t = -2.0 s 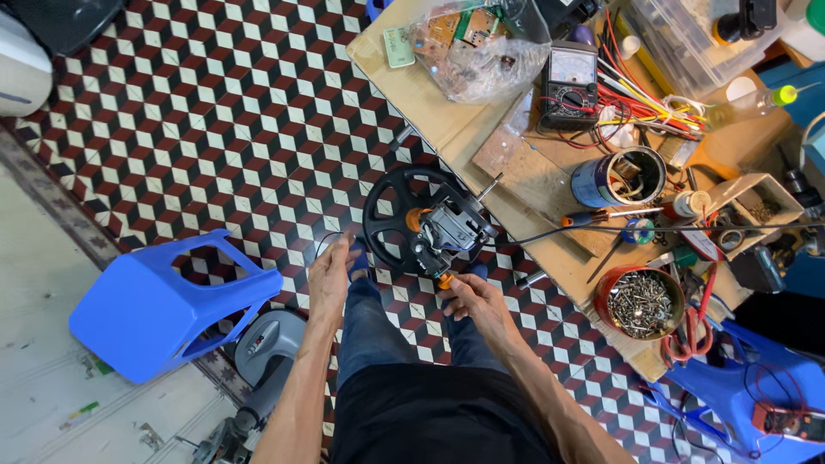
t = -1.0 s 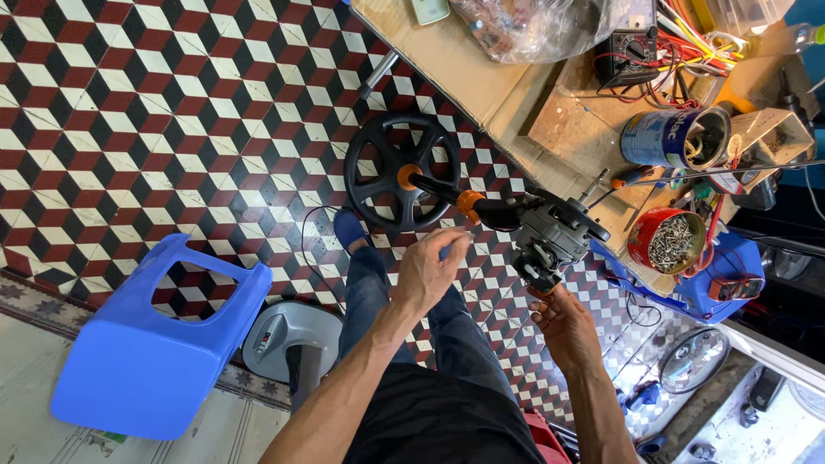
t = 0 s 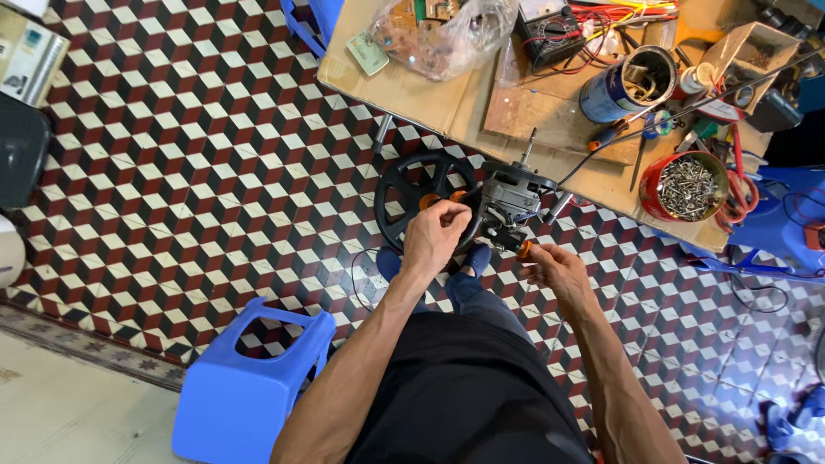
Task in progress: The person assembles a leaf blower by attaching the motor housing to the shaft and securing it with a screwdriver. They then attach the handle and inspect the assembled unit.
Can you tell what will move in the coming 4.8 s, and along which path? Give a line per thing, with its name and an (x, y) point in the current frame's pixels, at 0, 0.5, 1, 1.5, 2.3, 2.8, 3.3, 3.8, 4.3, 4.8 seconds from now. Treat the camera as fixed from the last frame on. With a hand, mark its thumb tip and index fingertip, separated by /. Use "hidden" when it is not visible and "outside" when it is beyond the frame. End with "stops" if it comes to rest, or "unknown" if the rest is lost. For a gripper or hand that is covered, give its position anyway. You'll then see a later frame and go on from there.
black fan stand with exposed motor: (508, 200) (491, 199) (500, 199) (506, 196) (506, 193) (504, 189) (507, 188) (493, 193) (470, 187) (470, 187)
small orange knob: (525, 250) (512, 246) (521, 242) (517, 239) (518, 238) (519, 233) (520, 232) (494, 234) stops
left hand: (468, 215)/(466, 211) (473, 210)/(463, 214) (513, 176)/(474, 154) (526, 170)/(476, 151) (524, 170)/(476, 159) (520, 165)/(467, 141) (524, 164)/(478, 151) (509, 167)/(458, 145) (441, 154)/(410, 139) (448, 267)/(449, 267)
right hand: (535, 247)/(524, 253) (521, 243)/(509, 249) (524, 237)/(510, 246) (522, 233)/(508, 245) (520, 231)/(510, 246) (517, 236)/(508, 240) (518, 234)/(507, 239) (531, 236)/(519, 239) (544, 237)/(530, 250) (503, 236)/(494, 233)

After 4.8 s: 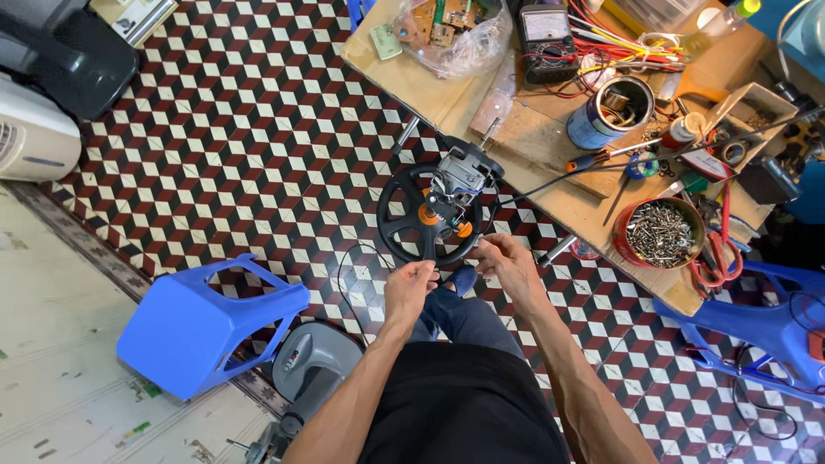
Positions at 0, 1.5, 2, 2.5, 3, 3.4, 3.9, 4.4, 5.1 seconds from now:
black fan stand with exposed motor: (456, 183) (462, 185) (463, 181) (449, 199) stops
left hand: (429, 263)/(432, 266) (478, 208)/(436, 165) (476, 205)/(437, 160) (463, 209)/(442, 194) (499, 191)/(505, 208) (498, 130)/(487, 117) (458, 111)/(470, 105) (448, 190)/(466, 179) (496, 147)/(502, 142)
right hand: (484, 242)/(479, 241) (466, 237)/(462, 247) (468, 235)/(462, 244) (516, 216)/(505, 217) (567, 171)/(553, 196) (568, 156)/(559, 154) (551, 62)/(537, 59) outside outside

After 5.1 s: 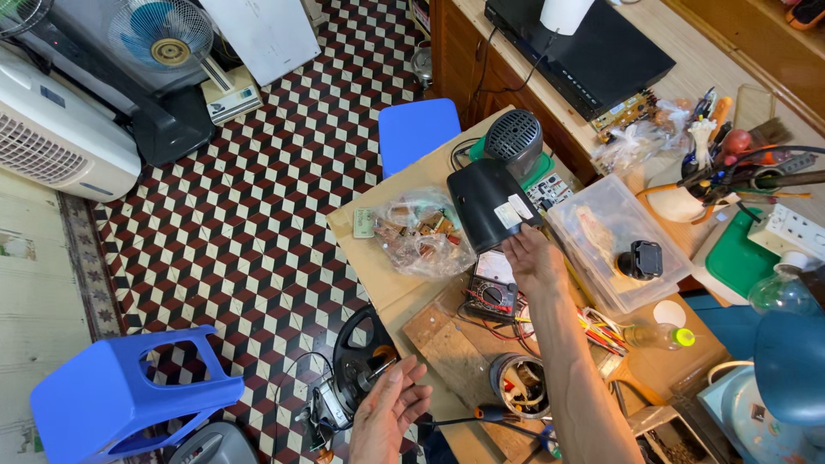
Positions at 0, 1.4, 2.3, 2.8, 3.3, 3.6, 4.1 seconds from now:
black motor housing with orange dial and green label: (492, 204) (486, 354) (419, 351) (410, 346) (413, 348) (407, 356) (396, 354)
left hand: (393, 371)/(410, 362) (400, 340)/(440, 330) (357, 389)/(362, 326) (350, 385)/(352, 329) (354, 384)/(354, 330) (349, 387)/(353, 333) (338, 384)/(349, 332)
right hand: (525, 226)/(526, 228) (545, 384)/(534, 353) (481, 362)/(467, 343) (469, 359)/(456, 334) (472, 357)/(459, 340) (454, 369)/(443, 351) (439, 364)/(428, 346)

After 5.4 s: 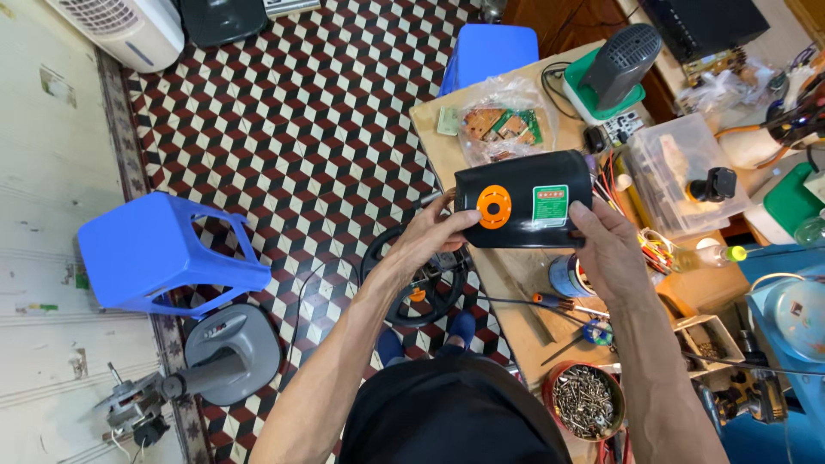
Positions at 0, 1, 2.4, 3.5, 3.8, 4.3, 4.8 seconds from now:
black motor housing with orange dial and green label: (522, 200) (522, 201) (457, 137) (576, 120) (585, 135) (595, 122) (595, 122)
left hand: (474, 213)/(454, 194) (474, 217)/(457, 196) (488, 154)/(463, 92) (574, 131)/(624, 93) (580, 146)/(633, 114) (471, 143)/(461, 104) (519, 156)/(524, 142)
right hand: (578, 207)/(566, 192) (582, 211)/(568, 197) (556, 294)/(543, 290) (545, 277)/(528, 279) (544, 263)/(528, 261) (528, 167)/(561, 129) (524, 164)/(557, 130)

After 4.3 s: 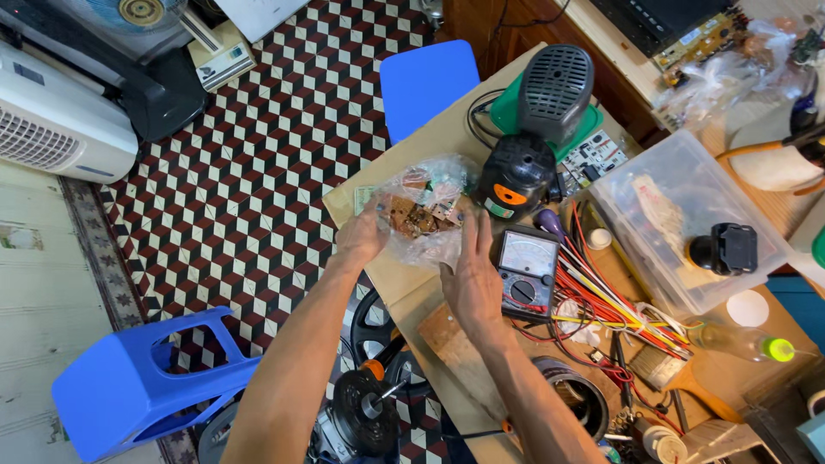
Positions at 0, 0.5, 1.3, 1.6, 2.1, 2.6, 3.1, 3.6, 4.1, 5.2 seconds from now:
black fan stand with exposed motor: (353, 415) (353, 415) (353, 415) (353, 415) (353, 415) (353, 415) (353, 415) (353, 415) (353, 415) (395, 399)
small orange knob: (362, 449) (362, 449) (362, 449) (362, 449) (362, 449) (362, 449) (362, 449) (389, 455) (391, 449) (394, 443)
clear plastic bag of circuit boards: (424, 213) (424, 207) (552, 214) (710, 134) (731, 150) (706, 173) (687, 224) stops
left hand: (391, 237)/(373, 193) (434, 256)/(438, 235) (507, 213)/(512, 186) (680, 128)/(703, 89) (720, 169)/(694, 103) (578, 164)/(544, 98) (289, 307)/(286, 288) (334, 429)/(330, 390) outside/(334, 416) (384, 455)/(360, 395)
right hand: (445, 269)/(470, 218) (442, 264)/(471, 215) (473, 242)/(462, 200) (707, 290)/(801, 222) (725, 283)/(752, 253) (695, 230)/(722, 210) (582, 378)/(579, 357) outside/(402, 452) (391, 463)/(394, 444) (393, 453)/(383, 449)

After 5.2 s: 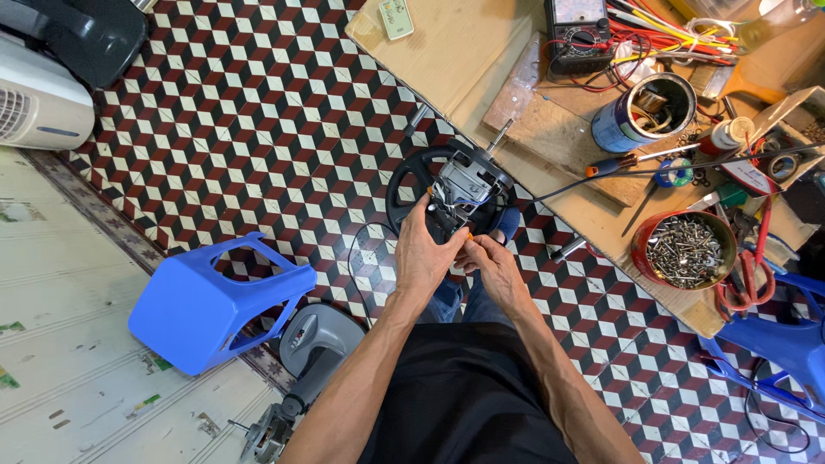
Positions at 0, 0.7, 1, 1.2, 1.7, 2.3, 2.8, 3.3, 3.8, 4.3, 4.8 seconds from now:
black fan stand with exposed motor: (462, 189) (462, 188) (460, 189) (461, 186) (462, 190) (445, 174) (460, 177) (460, 177) (460, 177) (438, 197) (442, 204)
small orange knob: (467, 237) (471, 237) (467, 240) (469, 238) (471, 239) (532, 280) (592, 255) (581, 131) (563, 111) stops
left hand: (469, 231)/(427, 193) (466, 230)/(428, 195) (466, 229)/(430, 195) (468, 229)/(429, 196) (467, 230)/(427, 189) (430, 209)/(410, 184) (441, 211)/(391, 182) (503, 169)/(454, 132) (376, 254)/(361, 253) (441, 287)/(436, 286) (452, 274)/(447, 275)
right hand: (471, 240)/(458, 247) (476, 243)/(464, 246) (486, 248)/(476, 251) (466, 260)/(484, 233) (458, 245)/(469, 232) (517, 278)/(531, 276) (588, 255)/(594, 248) (583, 132)/(593, 114) (563, 125)/(573, 101) (461, 227)/(431, 163) (464, 230)/(428, 165)

